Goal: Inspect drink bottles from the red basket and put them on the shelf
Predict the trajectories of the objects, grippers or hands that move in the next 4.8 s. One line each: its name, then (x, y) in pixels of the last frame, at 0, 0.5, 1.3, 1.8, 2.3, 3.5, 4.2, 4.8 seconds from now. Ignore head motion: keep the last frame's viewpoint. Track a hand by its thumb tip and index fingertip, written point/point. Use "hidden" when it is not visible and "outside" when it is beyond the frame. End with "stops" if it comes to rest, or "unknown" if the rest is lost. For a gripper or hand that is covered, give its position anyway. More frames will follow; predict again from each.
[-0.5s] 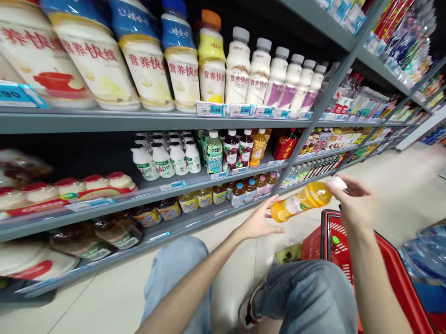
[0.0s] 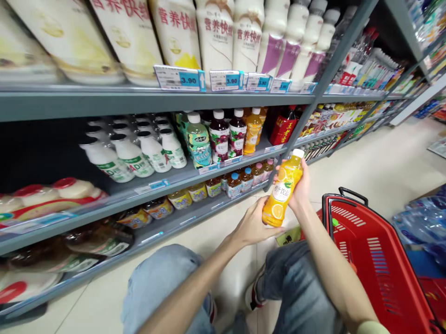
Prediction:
orange juice bottle with white cap: (282, 189) (276, 197) (277, 196) (276, 203) (275, 205) (280, 205) (277, 202) (281, 204)
left hand: (283, 229)/(273, 201) (282, 235)/(269, 195) (281, 215)/(274, 200) (283, 224)/(277, 210) (280, 221)/(273, 215) (283, 218)/(280, 212) (281, 215)/(272, 214) (287, 217)/(288, 218)

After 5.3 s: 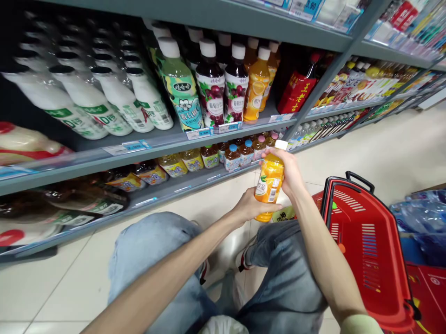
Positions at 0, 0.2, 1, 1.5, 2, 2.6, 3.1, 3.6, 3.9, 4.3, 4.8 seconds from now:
orange juice bottle with white cap: (270, 182) (270, 183) (280, 189) (272, 182) (273, 183) (285, 191) (283, 187) (279, 171) (278, 171) (271, 173) (271, 158)
left hand: (283, 208)/(274, 202) (280, 208)/(272, 204) (284, 204)/(281, 198) (280, 194)/(272, 192) (279, 195)/(270, 192) (294, 219)/(288, 205) (293, 219)/(290, 207) (276, 201)/(265, 178) (276, 199)/(267, 185) (283, 196)/(275, 185) (266, 183)/(252, 155)
right hand: (270, 150)/(267, 153) (271, 150)/(268, 153) (294, 147)/(283, 150) (274, 147)/(269, 150) (274, 149)/(272, 154) (301, 148)/(291, 152) (296, 145)/(285, 148) (285, 142)/(284, 148) (282, 142)/(282, 148) (279, 144)/(270, 146) (257, 167)/(263, 157)

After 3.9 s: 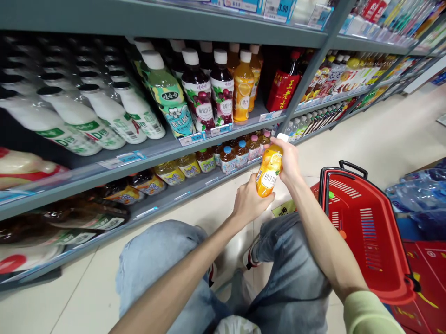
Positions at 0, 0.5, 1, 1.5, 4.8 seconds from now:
orange juice bottle with white cap: (270, 167) (263, 169) (261, 157) (282, 99) (271, 86)
left hand: (272, 194)/(262, 181) (277, 190)/(269, 180) (261, 180)/(244, 154) (269, 191)/(267, 181) (253, 191)/(253, 192)
right hand: (271, 138)/(272, 145) (267, 141)/(260, 144) (250, 165)/(255, 155) (271, 93)/(289, 86) (269, 60)/(270, 63)

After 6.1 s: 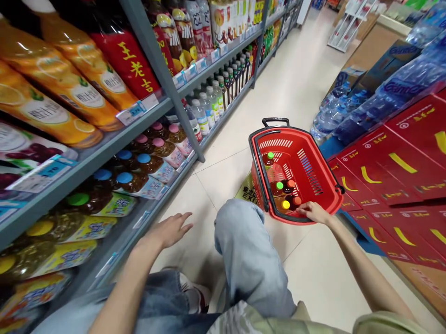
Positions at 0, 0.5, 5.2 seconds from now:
green-label tea bottle with green cap: (268, 161) (268, 161) (168, 191)
left hand: (190, 223)/(189, 214) (190, 231)/(189, 221) (151, 266)/(134, 204)
right hand: (296, 210)/(299, 215) (290, 217)/(295, 220) (132, 147)/(127, 150)

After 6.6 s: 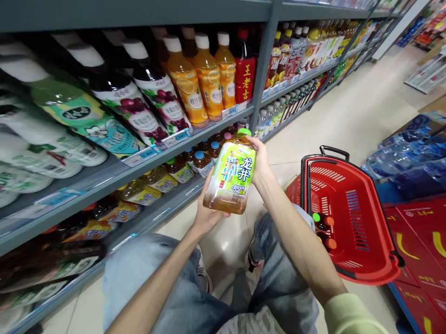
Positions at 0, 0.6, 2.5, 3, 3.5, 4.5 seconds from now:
left hand: (231, 214)/(225, 185) (230, 216)/(217, 170) (236, 213)/(215, 169) (232, 212)/(215, 170) stops

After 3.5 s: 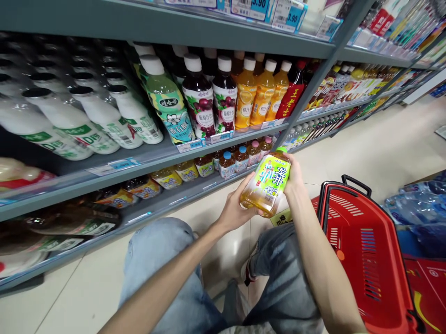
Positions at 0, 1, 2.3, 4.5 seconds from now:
green-label tea bottle with green cap: (267, 183) (270, 184) (269, 173) (266, 183)
left hand: (266, 212)/(254, 173) (264, 216)/(253, 175) (258, 212)/(257, 192) (269, 214)/(257, 197)

